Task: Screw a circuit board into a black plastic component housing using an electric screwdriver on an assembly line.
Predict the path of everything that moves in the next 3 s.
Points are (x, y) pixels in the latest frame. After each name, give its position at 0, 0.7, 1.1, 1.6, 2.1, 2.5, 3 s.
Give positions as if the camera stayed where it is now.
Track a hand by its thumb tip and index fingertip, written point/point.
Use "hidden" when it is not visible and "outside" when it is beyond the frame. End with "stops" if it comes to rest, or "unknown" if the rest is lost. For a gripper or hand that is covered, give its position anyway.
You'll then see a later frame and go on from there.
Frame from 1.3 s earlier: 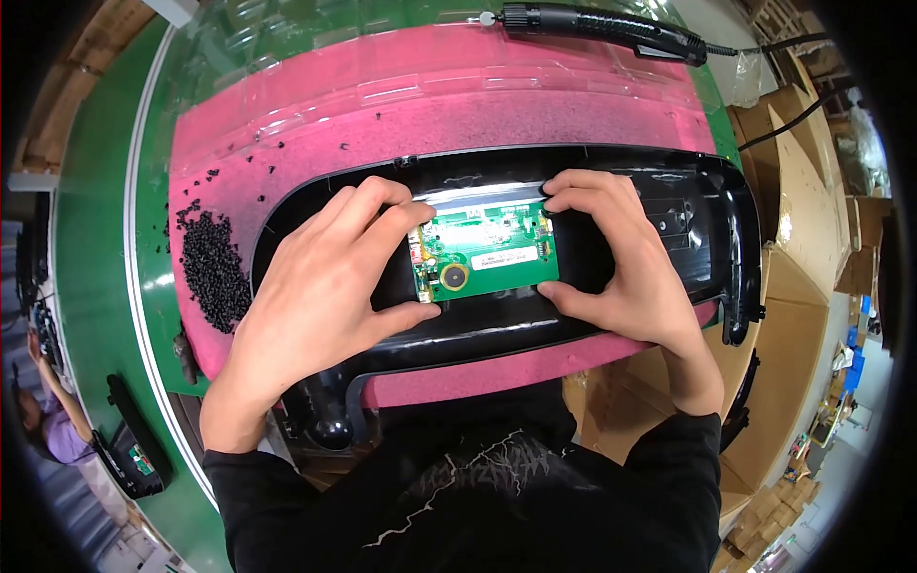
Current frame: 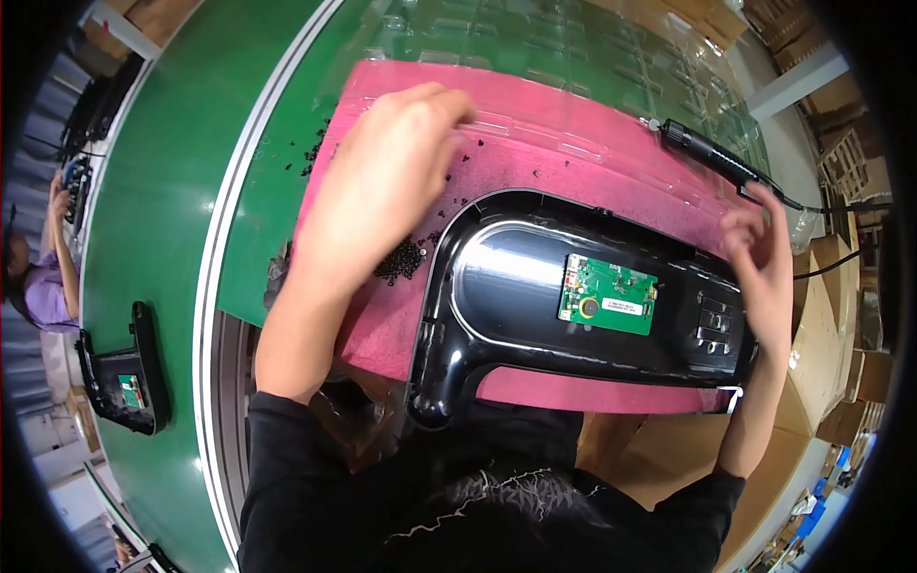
black electric screwdriver: (716, 159) (730, 136) (750, 182) (748, 266) (760, 295) (762, 263) (775, 298)
left hand: (465, 147)/(471, 117) (474, 162)/(493, 142) (472, 148)/(480, 137) (601, 247)/(609, 239) (605, 257)/(607, 246) (594, 277)/(607, 257) (603, 275)/(600, 254)
right hand: (727, 237)/(741, 183) (715, 130)/(726, 109) (770, 134)/(739, 113) (840, 241)/(811, 209) (854, 357)/(842, 263) (831, 284)/(793, 210) (812, 301)/(790, 250)

